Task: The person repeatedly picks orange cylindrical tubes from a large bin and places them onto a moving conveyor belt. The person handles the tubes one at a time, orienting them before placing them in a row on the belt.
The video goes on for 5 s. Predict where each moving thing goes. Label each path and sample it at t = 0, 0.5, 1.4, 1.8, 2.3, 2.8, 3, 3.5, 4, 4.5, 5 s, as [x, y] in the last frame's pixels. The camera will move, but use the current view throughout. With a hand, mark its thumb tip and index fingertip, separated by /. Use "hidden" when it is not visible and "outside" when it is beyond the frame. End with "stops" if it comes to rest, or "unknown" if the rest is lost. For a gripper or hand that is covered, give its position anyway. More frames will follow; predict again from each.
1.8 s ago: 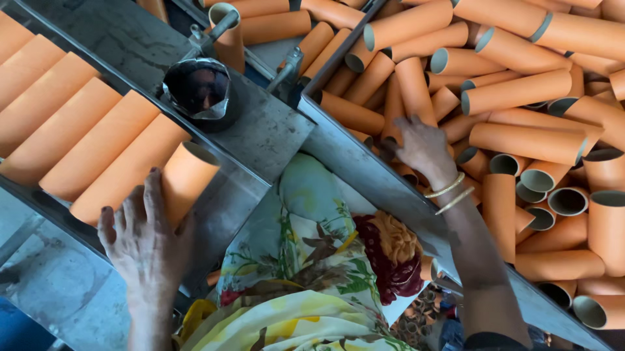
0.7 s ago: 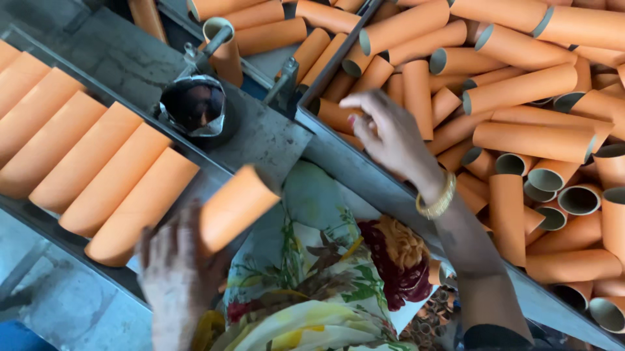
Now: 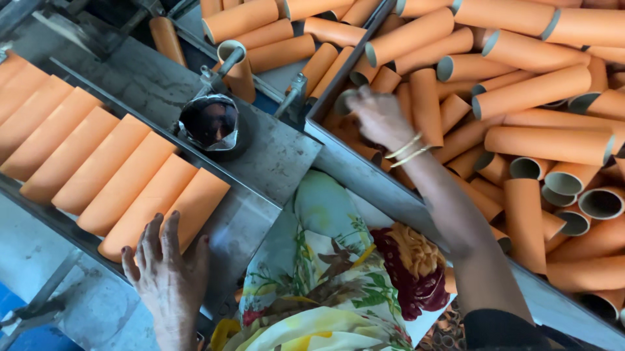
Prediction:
orange cardboard tube: [190, 213] [115, 180] stops
orange cardboard tube: [344, 109] [377, 150] [198, 212] [184, 225] [148, 203] stops
orange cardboard tube: hidden hidden [351, 148] [374, 132] [308, 257] [186, 213] [191, 216] [176, 219] [130, 205] stops
orange cardboard tube: hidden hidden hidden hidden hidden [438, 68] [428, 85] [410, 75] [258, 292] [184, 233] [183, 214]
left hand: [205, 241]/[171, 214] [273, 252]/[246, 212] [207, 244]/[174, 210] [240, 252]/[210, 215] [290, 275]/[286, 225] [199, 245]/[168, 214] [204, 242]/[172, 213] [208, 240]/[175, 210] [296, 294]/[272, 239] [198, 256]/[148, 228] [190, 249]/[154, 222]
right hand: [365, 115]/[358, 104] [411, 181]/[432, 176] [376, 170]/[364, 141] [403, 130]/[396, 120] [343, 238]/[329, 224] [411, 110]/[415, 87] [400, 113]/[413, 86] [411, 107]/[434, 81] [311, 243]/[289, 226] [444, 154]/[424, 135] [423, 131]/[419, 126]

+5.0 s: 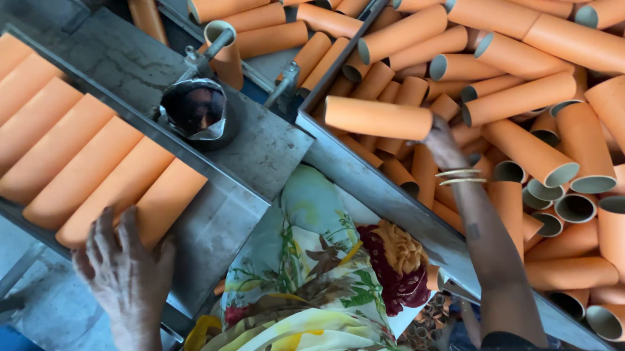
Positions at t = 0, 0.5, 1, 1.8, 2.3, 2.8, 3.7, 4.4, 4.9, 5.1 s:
orange cardboard tube: [164, 203] [115, 199] [110, 207] [78, 171] [78, 171] [78, 171] [78, 171] [78, 171] hidden hidden
pair of orange cardboard tubes: hidden [369, 125] [356, 125] [136, 254] [136, 212] [154, 197] [89, 179] stops
orange cardboard tube: hidden hidden hidden hidden hidden [426, 180] [238, 232] [165, 202] [129, 204] [129, 204]
orange cardboard tube: hidden hidden hidden hidden hidden hidden hidden [443, 139] [455, 129] [359, 248]
left hand: [172, 240]/[132, 211] [165, 240]/[123, 216] [152, 244]/[108, 223] [163, 272]/[107, 238] [173, 241]/[132, 211] [178, 231]/[142, 206] [247, 249]/[228, 204] [176, 233]/[142, 212] [252, 247]/[219, 204] [305, 263]/[287, 209]
right hand: [413, 125]/[409, 120] [374, 120]/[367, 109] [376, 108]/[366, 98] [212, 196]/[194, 190] [321, 135]/[318, 121] [419, 150]/[426, 144] [331, 220]/[327, 199] [467, 124]/[483, 108] [486, 152]/[485, 145] [359, 250]/[351, 263]

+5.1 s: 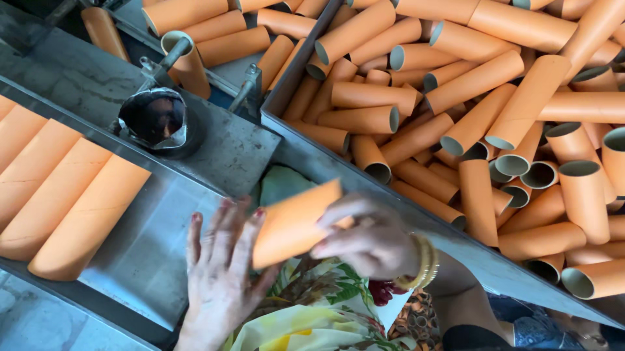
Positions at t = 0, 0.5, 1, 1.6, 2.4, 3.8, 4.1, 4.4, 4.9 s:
orange cardboard tube: [295, 224] [138, 219] [101, 214] [7, 192] stops
orange cardboard tube: [358, 120] [358, 120] [350, 122] [271, 247] [89, 217] [26, 205] stops
orange cardboard tube: [417, 139] [417, 139] [417, 139] [417, 139] [394, 140] [102, 216] [80, 212] [48, 234] [33, 227]
pair of orange cardboard tubes: hidden hidden hidden hidden hidden [324, 106] [328, 104] [331, 112] [87, 277]
left hand: [279, 260]/[254, 206] [146, 255]/[102, 222] [145, 244]/[105, 227] [244, 266]/[238, 217] [161, 253]/[113, 224] [149, 255]/[106, 228] [147, 251]/[102, 227] [132, 260]/[83, 242] [197, 276]/[132, 229]
right hand: [328, 239]/[319, 252] [405, 121]/[415, 99] [386, 113]/[383, 97] [342, 213]/[311, 202] [437, 142]/[424, 120] [361, 95]/[347, 85] [358, 106]/[345, 96] [402, 120]/[399, 117] [181, 200]/[166, 199]

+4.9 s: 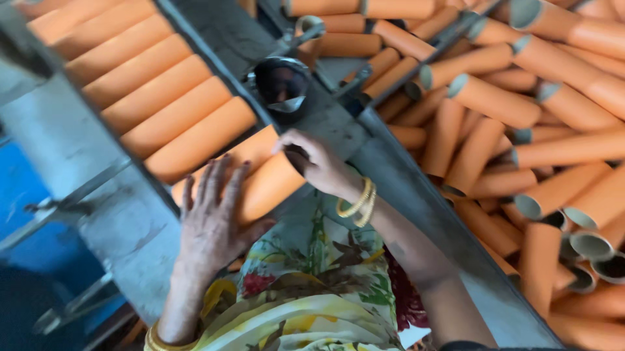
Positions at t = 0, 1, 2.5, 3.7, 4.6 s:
pair of orange cardboard tubes: [249, 175] [223, 152] [125, 75] stops
orange cardboard tube: [442, 137] [453, 120] [142, 89] stops
orange cardboard tube: hidden hidden [398, 133] [239, 175] [193, 153]
orange cardboard tube: hidden hidden [513, 139] [470, 167] [516, 184]
pair of orange cardboard tubes: hidden hidden hidden [442, 144] [510, 118]
left hand: [273, 223]/[243, 162] [254, 201]/[231, 160] [308, 216]/[285, 164] [239, 198]/[221, 164] [229, 195]/[200, 166]
right hand: [283, 155]/[274, 148] [441, 127]/[470, 91] [452, 169]/[458, 171] [461, 137]/[475, 116] [539, 176]/[561, 168]

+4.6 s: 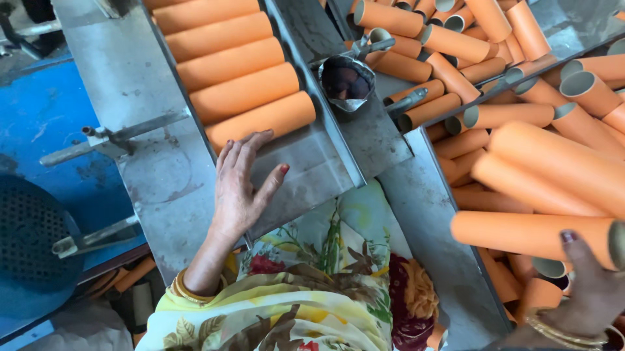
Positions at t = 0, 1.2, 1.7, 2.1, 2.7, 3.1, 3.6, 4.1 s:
orange cardboard tube: [260, 122] [246, 87] stops
orange cardboard tube: [535, 236] [319, 205] [333, 185] [306, 164] [339, 153] [339, 141] [336, 133] [288, 132]
pair of orange cardboard tubes: [547, 174] [283, 148] [274, 134] [265, 127] [273, 99] stops
pair of orange cardboard tubes: hidden hidden hidden hidden [480, 168] [477, 170] [487, 172] [525, 171]
left hand: [285, 170]/[267, 135] [272, 161]/[259, 133] [278, 164]/[261, 132] [296, 191]/[277, 139] [291, 192]/[281, 144] [290, 189]/[280, 143] [287, 183]/[277, 142] [279, 171]/[263, 137]
right hand: [563, 232]/[583, 231] [334, 179]/[336, 158] [377, 156]/[370, 143] [331, 149]/[338, 123] [499, 152]/[541, 141] [496, 165]/[549, 147] [519, 168]/[528, 150] [569, 206]/[575, 209]

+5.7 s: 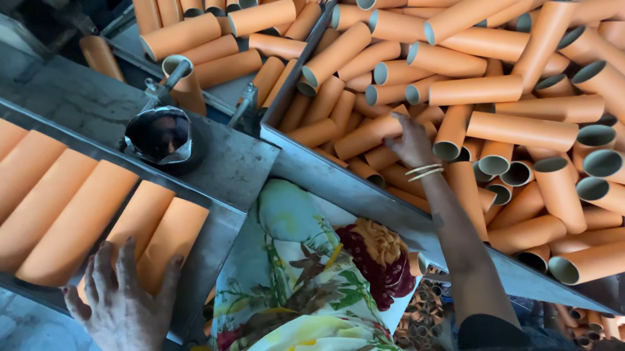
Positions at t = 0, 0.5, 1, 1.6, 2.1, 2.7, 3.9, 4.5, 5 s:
pair of orange cardboard tubes: [149, 239] [128, 229] stops
orange cardboard tube: [371, 135] [350, 124] [218, 239] [170, 245] [112, 226] stops
orange cardboard tube: [452, 132] [452, 132] [452, 132] [456, 125] [337, 254] [192, 246] [148, 239] stops
orange cardboard tube: [467, 200] [467, 200] [467, 200] [467, 200] [467, 200] [463, 185] [180, 255] [148, 254] [148, 254]
orange cardboard tube: hidden hidden hidden [402, 144] [402, 144] [402, 144] [372, 140] [391, 126] [233, 237]
left hand: [177, 264]/[125, 244] [229, 268]/[182, 233] [217, 271]/[182, 225] [183, 267]/[142, 238] [296, 272]/[290, 229] [195, 266]/[166, 237] [201, 278]/[168, 248] [221, 272]/[188, 240] [236, 264]/[204, 226]
right hand: [383, 140]/[392, 114] [370, 149]/[370, 140] [348, 174]/[348, 150] [429, 149]/[441, 124] [346, 285]/[335, 236] [445, 195]/[481, 163] [376, 142]/[392, 115] [401, 137]/[399, 124] [293, 188]/[286, 161]

